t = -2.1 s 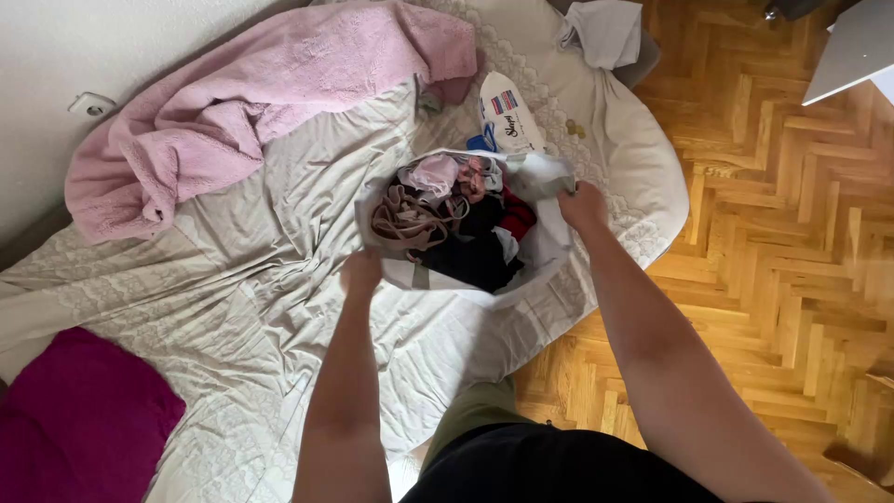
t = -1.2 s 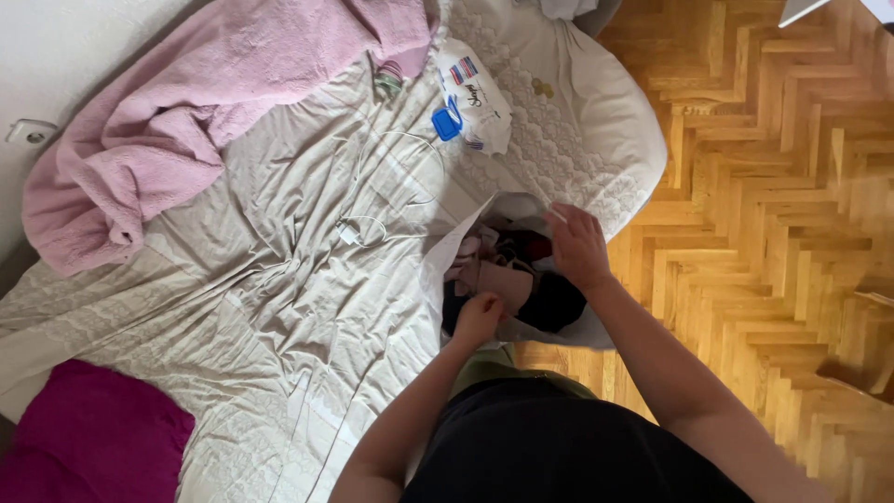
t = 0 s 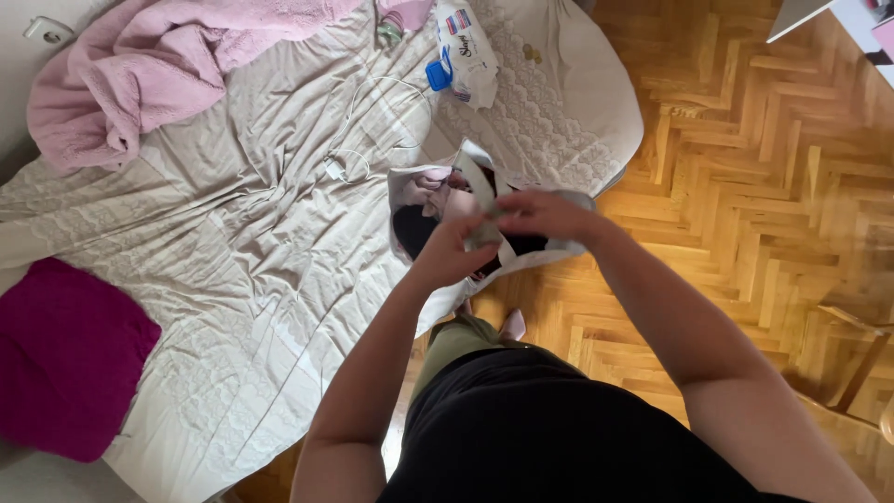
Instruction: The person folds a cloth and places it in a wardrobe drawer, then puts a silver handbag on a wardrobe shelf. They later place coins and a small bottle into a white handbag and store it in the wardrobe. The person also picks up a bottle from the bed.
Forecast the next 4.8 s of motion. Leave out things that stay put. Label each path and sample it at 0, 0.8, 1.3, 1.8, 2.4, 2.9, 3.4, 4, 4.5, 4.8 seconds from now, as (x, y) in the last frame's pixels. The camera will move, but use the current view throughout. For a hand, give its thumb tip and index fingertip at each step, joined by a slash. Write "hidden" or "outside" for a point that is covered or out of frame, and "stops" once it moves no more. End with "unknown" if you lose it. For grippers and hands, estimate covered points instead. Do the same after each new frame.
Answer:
white printed tote bag of clothes: (482, 224) (799, 286) outside outside outside outside outside outside outside outside
left hand: (497, 251)/(496, 232) (756, 354)/(724, 223) outside outside outside outside outside outside outside outside
right hand: (503, 225)/(498, 211) (776, 283)/(788, 325) outside outside outside outside outside outside outside outside

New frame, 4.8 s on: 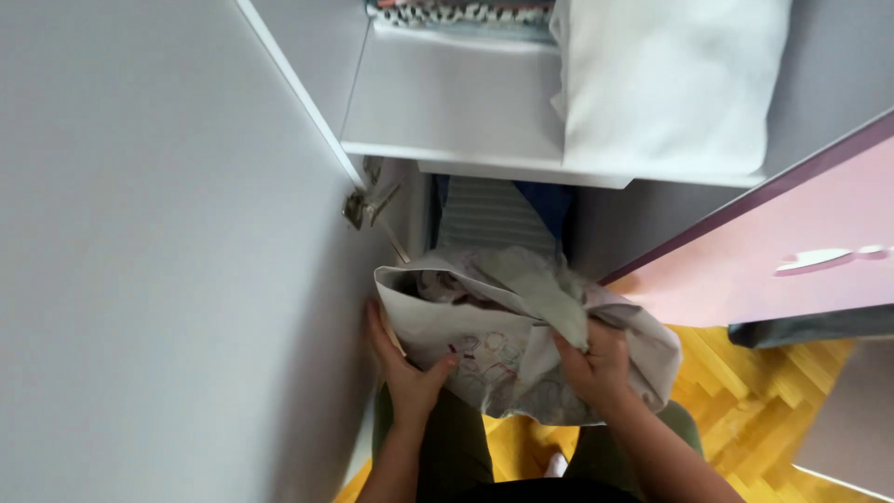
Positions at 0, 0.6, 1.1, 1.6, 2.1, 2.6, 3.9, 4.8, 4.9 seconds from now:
white printed tote bag of clothes: (517, 338) (491, 372) (466, 339) (432, 388) (465, 295) (476, 285) (491, 261) (493, 265) (489, 269)
left hand: (457, 354)/(370, 305) (383, 298)/(392, 325) (363, 293)/(380, 320) (459, 473)/(441, 457) (492, 314)/(471, 308) (510, 276)/(486, 251) (459, 238)/(414, 215) (438, 199)/(391, 184) (428, 196)/(404, 173)
right hand: (563, 324)/(568, 342) (538, 336)/(526, 318) (556, 288)/(557, 281) (565, 261)/(570, 267) (557, 244)/(558, 260) (570, 236)/(561, 246) (565, 262)/(590, 246) (536, 187)/(547, 170) (545, 188)/(554, 171)

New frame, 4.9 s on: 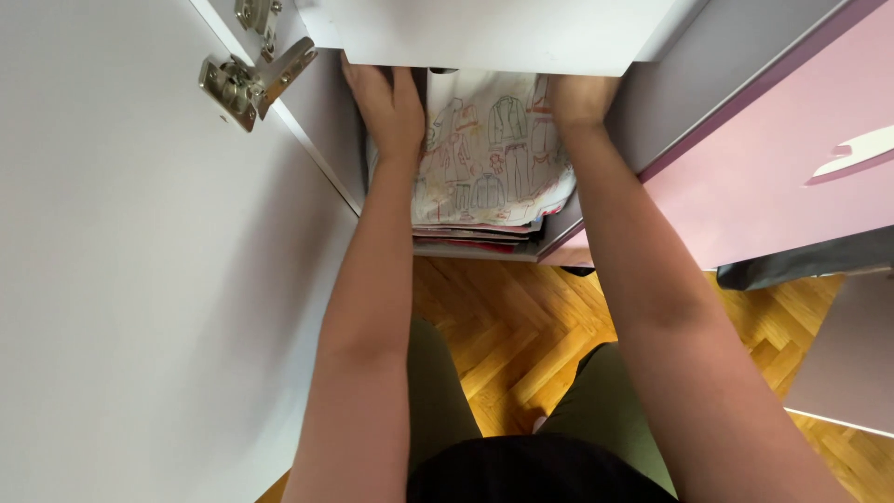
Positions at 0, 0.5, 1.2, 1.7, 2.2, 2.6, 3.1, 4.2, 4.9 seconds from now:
white printed tote bag of clothes: (482, 147) (484, 149) (488, 129) (493, 84) stops
left hand: (394, 56)/(359, 22) (433, 120)/(416, 111) (424, 144)/(395, 111) (485, 209)/(475, 178) (490, 225)/(478, 193) (496, 307)/(484, 265) unknown
right hand: (549, 42)/(559, 20) (555, 121)/(611, 80) (534, 216)/(575, 177) (542, 228)/(576, 185) (529, 260)/(554, 218) (554, 307)/(579, 252) unknown

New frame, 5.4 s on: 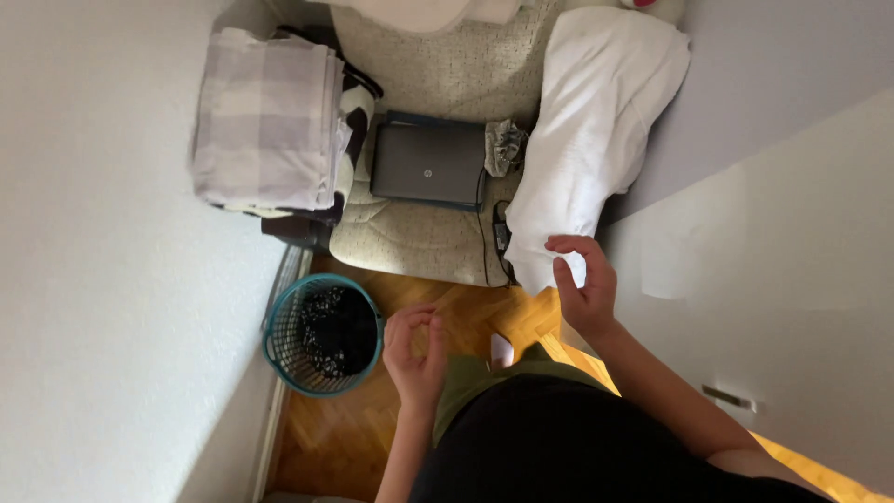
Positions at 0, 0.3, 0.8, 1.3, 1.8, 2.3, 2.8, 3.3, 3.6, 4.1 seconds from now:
silver sparkly handbag: (503, 147) (503, 147) (500, 138) (493, 158) (464, 200) (592, 374) outside outside outside outside
left hand: (436, 314)/(435, 323) (416, 184)/(417, 185) (402, 117)/(406, 119) (411, 111)/(417, 117) (435, 156)/(463, 174) (555, 378)/(598, 333) outside outside outside outside
right hand: (559, 256)/(554, 254) (497, 190)/(499, 180) (487, 139)/(501, 128) (496, 135)/(498, 144) (475, 177)/(478, 180) (620, 434)/(655, 433) outside outside outside outside

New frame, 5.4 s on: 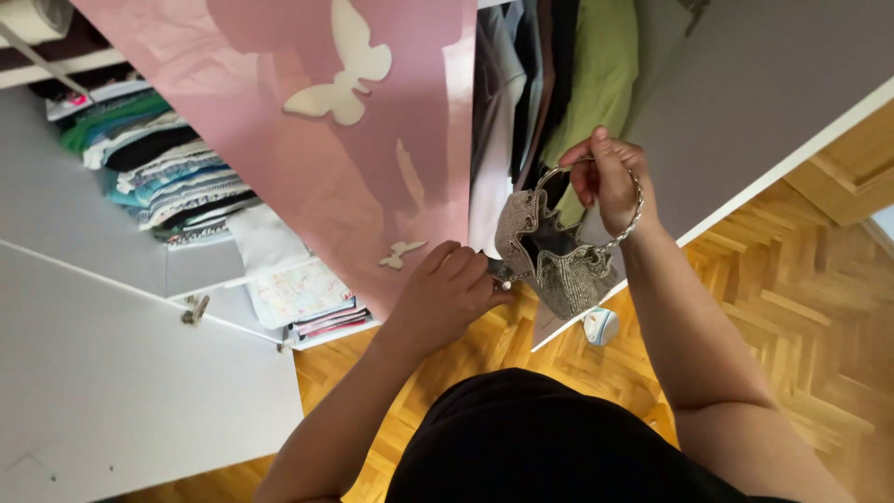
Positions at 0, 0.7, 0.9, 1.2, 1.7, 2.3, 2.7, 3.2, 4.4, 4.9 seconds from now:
silver sparkly handbag: (555, 261) (508, 340) (503, 322) (507, 314) (493, 253) (505, 221) (554, 220) (630, 186) (593, 198) outside
pink wardrobe door with butterflies: (349, 133) (349, 133) (349, 133) (349, 133) (349, 133) (349, 133) (349, 133) (322, 105) (132, 219) (161, 72)
left hand: (513, 294)/(481, 285) (526, 262)/(515, 261) (522, 254)/(517, 247) (533, 232)/(527, 254) (553, 275)/(551, 284) (522, 300)/(511, 254) (526, 288)/(528, 252) (552, 265)/(544, 205) (421, 339)/(418, 338) (425, 236)/(403, 206)
right hand: (600, 131)/(561, 163) (520, 297)/(510, 264) (519, 289)/(516, 262) (523, 290)/(515, 267) (547, 220)/(524, 218) (600, 96)/(578, 113) (583, 82)/(572, 77) (663, 65)/(639, 55) (631, 85)/(630, 70) unknown

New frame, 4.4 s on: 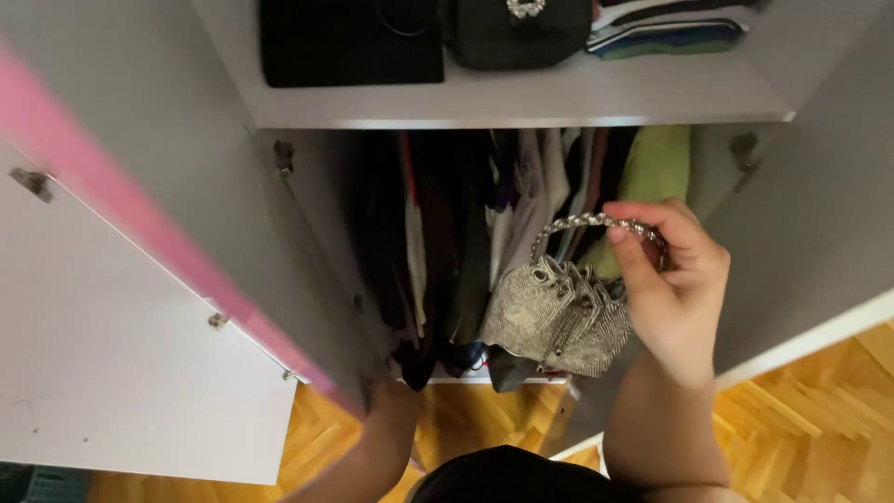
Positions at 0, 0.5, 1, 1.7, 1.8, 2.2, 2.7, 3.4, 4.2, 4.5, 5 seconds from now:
silver sparkly handbag: (559, 319) (628, 144) (679, 16) (659, 20) (659, 20) (659, 20) (659, 26) stops
pink wardrobe door with butterflies: (189, 224) (210, 153) stops
black handbag with jeweled buckle: (520, 31) (520, 31) (520, 31) (520, 31) (520, 31) (520, 31) (526, 17) (533, 33) (524, 12) (523, 19) (521, 34)
left hand: (398, 409)/(397, 407) (418, 308)/(407, 275) (512, 116)/(495, 92) (513, 102)/(494, 95) (508, 99)/(490, 104) (482, 50)/(458, 11) outside (488, 28)/outside (462, 6)/outside (456, 33)/outside (460, 11)/outside

